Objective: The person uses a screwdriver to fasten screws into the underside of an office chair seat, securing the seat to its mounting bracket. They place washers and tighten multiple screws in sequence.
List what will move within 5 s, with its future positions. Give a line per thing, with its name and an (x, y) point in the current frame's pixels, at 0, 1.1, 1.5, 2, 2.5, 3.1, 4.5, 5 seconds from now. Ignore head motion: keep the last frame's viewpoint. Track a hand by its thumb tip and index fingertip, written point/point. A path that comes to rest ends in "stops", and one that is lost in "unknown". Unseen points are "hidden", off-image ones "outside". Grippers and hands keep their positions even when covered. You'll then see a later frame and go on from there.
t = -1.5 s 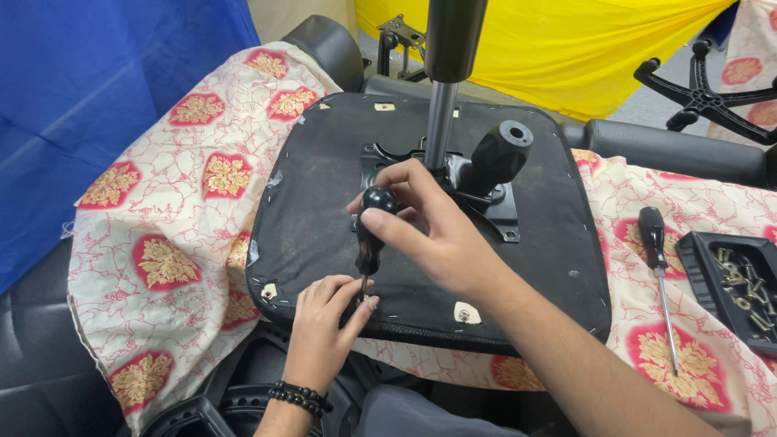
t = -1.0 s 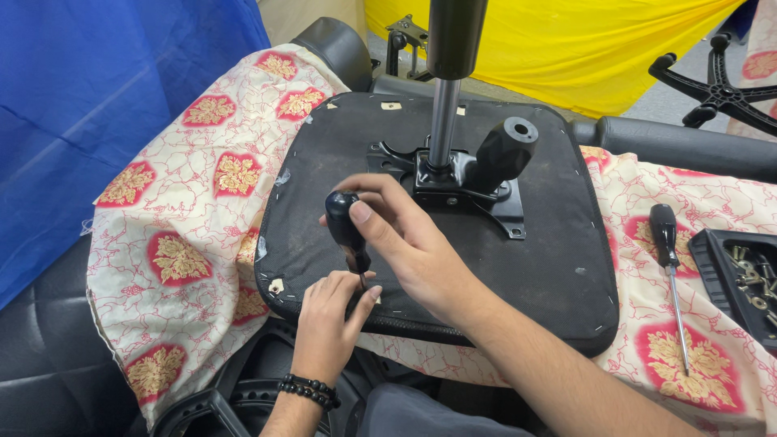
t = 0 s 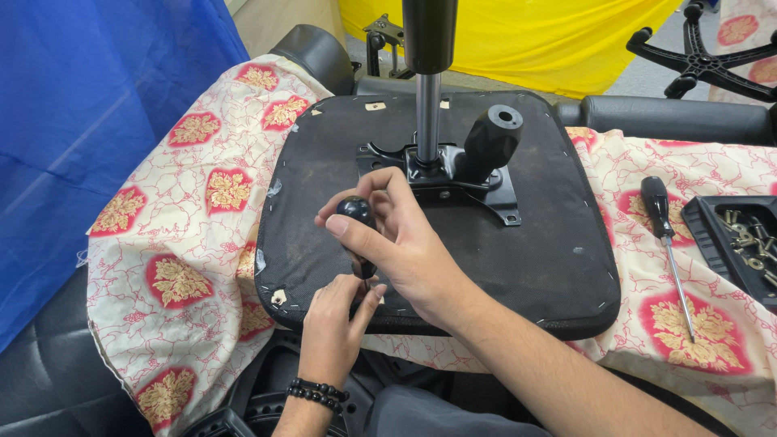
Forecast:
short black-handled screwdriver: (362, 252) (355, 254) (359, 250) (371, 249) (363, 247) (354, 254) (366, 238) (364, 237)
left hand: (379, 294)/(365, 293) (373, 288)/(374, 279) (373, 288)/(370, 271) (376, 288)/(369, 277) (375, 281)/(361, 285) (374, 287)/(363, 282) (373, 305)/(364, 295) (374, 305)/(364, 290)
right hand: (343, 216)/(352, 201) (357, 202)/(322, 208) (371, 200)/(331, 206) (338, 228)/(350, 192) (344, 204)/(348, 202) (333, 229)/(321, 215) (345, 206)/(365, 187) (337, 200)/(347, 180)

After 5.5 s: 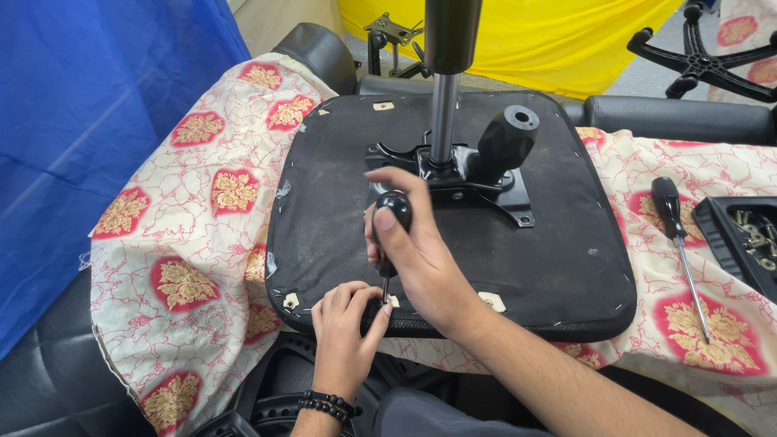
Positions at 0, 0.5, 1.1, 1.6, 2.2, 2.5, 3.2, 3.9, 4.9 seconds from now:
short black-handled screwdriver: (388, 246) (490, 221) (688, 207) (634, 252) stops
long black-handled screwdriver: (679, 243) (679, 243) (679, 243) (679, 243) (699, 238) (696, 251) (341, 323) (310, 281) (287, 274)
right hand: (383, 214)/(369, 185) (545, 135)/(495, 146) (686, 139)/(682, 139) (622, 201)/(637, 193) (680, 233)/(682, 235) (673, 183)/(683, 201) (429, 207)/(434, 196) (349, 239)/(366, 217) (345, 244)/(357, 203)

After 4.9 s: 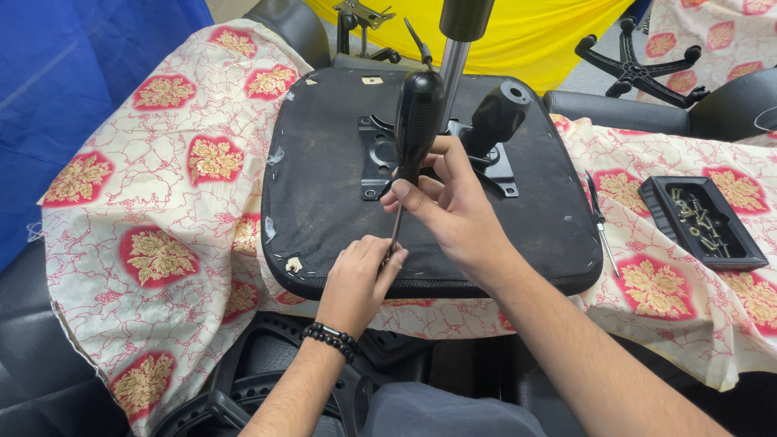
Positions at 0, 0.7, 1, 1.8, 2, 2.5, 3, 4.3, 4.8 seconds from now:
long black-handled screwdriver: (408, 174) (440, 179) (444, 194) (465, 192) (464, 185) (453, 196) (462, 192) (420, 158) (437, 159)
left hand: (403, 257)/(393, 251) (402, 259)/(397, 253) (404, 258)/(396, 252) (410, 260)/(401, 245) (406, 249)/(400, 242) (393, 220)/(400, 213) (410, 235)/(410, 224) (397, 234)/(402, 222) (398, 240)/(402, 227)
right hand: (397, 184)/(400, 151) (415, 193)/(413, 162) (403, 204)/(418, 171) (416, 196)/(432, 153) (427, 193)/(424, 157) (408, 196)/(429, 166) (416, 200)/(433, 159) (415, 193)/(409, 160) (422, 196)/(409, 174)

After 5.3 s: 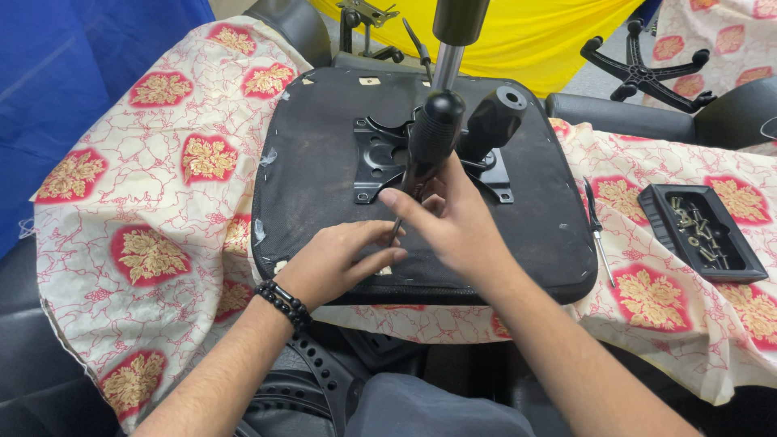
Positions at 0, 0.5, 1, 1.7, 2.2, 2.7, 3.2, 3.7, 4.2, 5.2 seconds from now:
long black-handled screwdriver: (415, 182) (411, 187) (422, 186) (420, 184) (474, 187) (640, 203) (630, 236) (610, 237) (622, 240) (622, 240)
left hand: (397, 256)/(394, 233) (394, 245)/(388, 234) (400, 247)/(399, 238) (401, 248)/(389, 245) (399, 265)/(393, 240) (320, 245)/(301, 224) (332, 234)/(313, 215) (304, 235)/(275, 216) (247, 218)/(208, 220) (270, 180)/(247, 191)
right hand: (388, 199)/(401, 160) (383, 193)/(398, 156) (401, 205)/(401, 168) (389, 202)/(398, 176) (439, 187)/(452, 165) (641, 164)/(638, 172) (614, 228)/(630, 211) (598, 229)/(612, 205) (569, 242)/(576, 244) (557, 259)/(568, 256)

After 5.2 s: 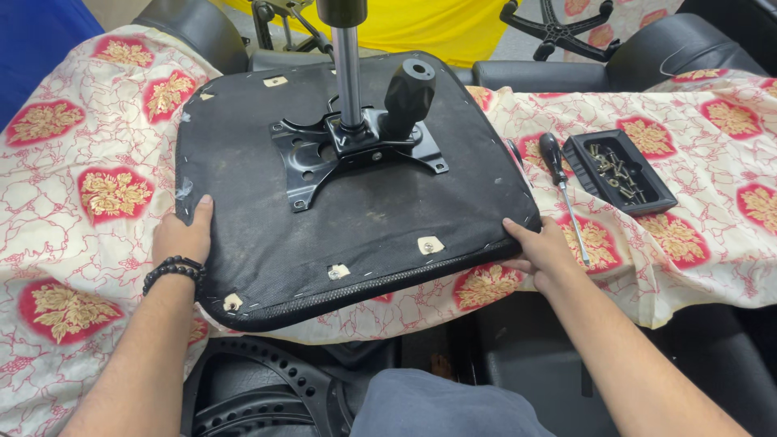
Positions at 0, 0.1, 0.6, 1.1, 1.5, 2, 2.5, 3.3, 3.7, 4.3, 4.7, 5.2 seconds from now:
metal washer: hidden hidden hidden hidden hidden hidden (544, 161) (497, 194) (494, 198) (393, 201) (301, 213) (306, 203)
metal bolt: hidden hidden hidden hidden hidden hidden hidden hidden hidden (557, 161) (445, 176) (326, 192)
left hand: (207, 198)/(188, 214) (202, 202)/(184, 225) (192, 224)/(163, 242) (256, 224)/(211, 204) (334, 210)/(308, 194) (391, 222)/(363, 195) (529, 177)/(512, 166) (498, 193)/(487, 187) (492, 196)/(485, 193) (388, 202)/(378, 195) (295, 211)/(287, 207) (304, 203)/(299, 200)
right hand: (507, 221)/(518, 215) (506, 221)/(518, 216) (499, 208)/(510, 208) (594, 190)/(594, 190) (614, 190)/(614, 188) (574, 199)/(582, 194) (551, 162)/(547, 162) (571, 169)/(565, 168) (583, 196)/(580, 191) (561, 163)/(560, 158) (452, 174)/(441, 173) (326, 190)/(326, 184)

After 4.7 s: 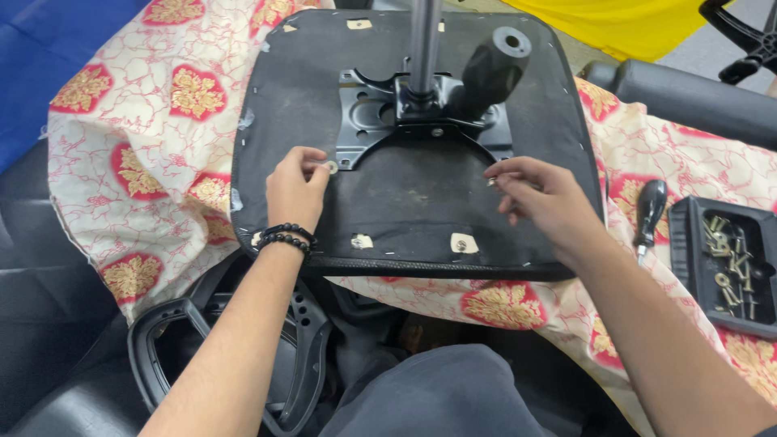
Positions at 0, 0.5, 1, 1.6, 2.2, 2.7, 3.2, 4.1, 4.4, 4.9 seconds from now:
metal washer: (330, 168) (341, 159) (341, 158) (340, 158) (342, 158) (343, 159) (346, 159) hidden hidden hidden
metal bolt: (492, 181) (358, 154) (341, 150) (341, 150) (343, 152) (338, 154) (344, 155) hidden hidden hidden
left hand: (325, 163)/(320, 157) (339, 159)/(335, 154) (340, 161)/(336, 152) (342, 164)/(336, 151) (342, 162)/(338, 151) (342, 168)/(335, 147) (345, 171)/(334, 136) (345, 173)/(334, 137) (345, 171)/(333, 144) (343, 170)/(336, 154)
right hand: (500, 182)/(489, 176) (357, 153)/(362, 147) (338, 149)/(344, 139) (345, 150)/(344, 140) (345, 153)/(346, 142) (337, 158)/(339, 146) (342, 156)/(345, 145) (338, 158)/(344, 151) (325, 155)/(339, 144) (337, 164)/(346, 153)

